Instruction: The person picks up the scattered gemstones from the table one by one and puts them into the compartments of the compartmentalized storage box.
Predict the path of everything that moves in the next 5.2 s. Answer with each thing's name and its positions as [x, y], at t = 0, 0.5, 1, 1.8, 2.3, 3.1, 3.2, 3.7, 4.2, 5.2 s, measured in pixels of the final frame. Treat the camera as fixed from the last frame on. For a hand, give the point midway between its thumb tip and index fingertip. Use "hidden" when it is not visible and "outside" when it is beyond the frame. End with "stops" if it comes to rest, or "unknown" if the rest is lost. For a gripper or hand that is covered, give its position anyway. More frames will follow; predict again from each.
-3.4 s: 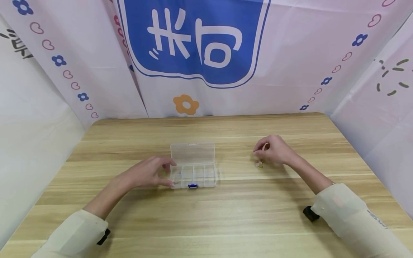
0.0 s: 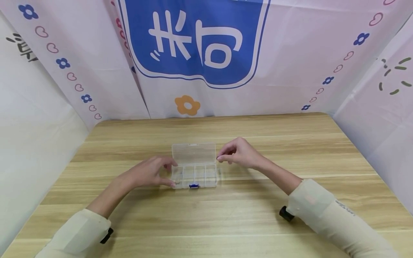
blue gemstone: [217, 158] [209, 161] [201, 164] [192, 168] [190, 170] stops
right hand: [212, 159] [205, 162] [196, 165] [188, 168] [184, 170] [184, 171] [184, 171] [187, 169] [198, 168] [233, 156]

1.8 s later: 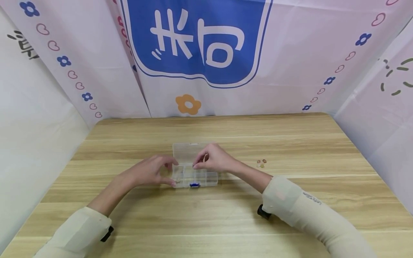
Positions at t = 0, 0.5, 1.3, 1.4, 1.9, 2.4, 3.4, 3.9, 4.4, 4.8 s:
right hand: [188, 168] [185, 169] [185, 170] [184, 170] [188, 168] [199, 168] [234, 156] [248, 155] [256, 159] [259, 162]

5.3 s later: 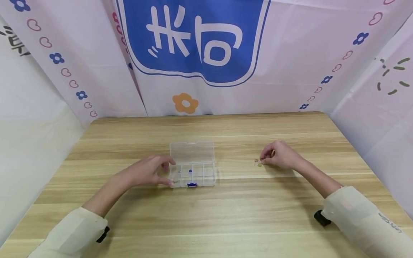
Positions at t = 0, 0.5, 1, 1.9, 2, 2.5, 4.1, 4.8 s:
reddish-brown gemstone: [261, 160] [261, 159] [260, 159] [254, 154] [252, 154] [247, 154] [227, 154] [215, 158]
right hand: [256, 162] [255, 161] [254, 160] [249, 156] [248, 155] [242, 155] [222, 154] [210, 159]

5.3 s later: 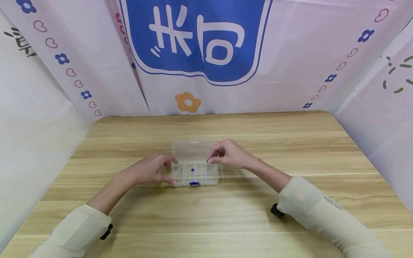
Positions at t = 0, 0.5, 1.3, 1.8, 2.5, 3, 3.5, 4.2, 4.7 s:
reddish-brown gemstone: [208, 161] [201, 165] [192, 170] [190, 173] [189, 176] [190, 176] stops
right hand: [203, 162] [196, 166] [188, 172] [185, 174] [184, 175] [184, 175] [189, 173] [206, 168] [214, 164]

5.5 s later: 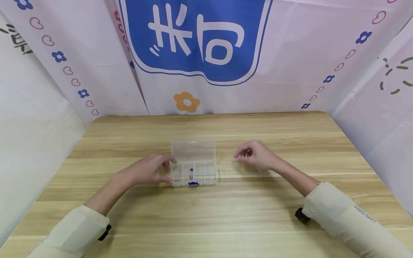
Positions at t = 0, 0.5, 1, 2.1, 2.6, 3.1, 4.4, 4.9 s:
pale pink gemstone: [257, 164] [257, 164] [257, 164] [257, 164] [257, 162] [255, 158] [247, 156] [242, 154]
right hand: [231, 159] [241, 157] [248, 158] [253, 161] [252, 161] [250, 158] [242, 155] [238, 155]

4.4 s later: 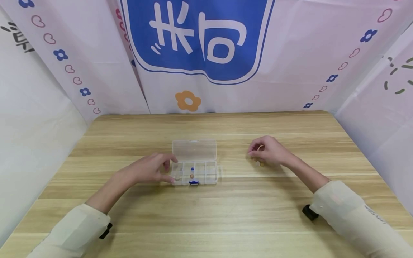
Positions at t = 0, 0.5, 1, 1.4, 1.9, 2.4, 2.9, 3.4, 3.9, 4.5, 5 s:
pale pink gemstone: [248, 156] [243, 154] [239, 153] [236, 153] [234, 153] [230, 154] [226, 154] [220, 155] [215, 156] [211, 158] [206, 161]
right hand: [243, 155] [239, 155] [235, 154] [232, 153] [229, 154] [225, 155] [220, 155] [215, 156] [210, 157] [206, 159] [201, 161]

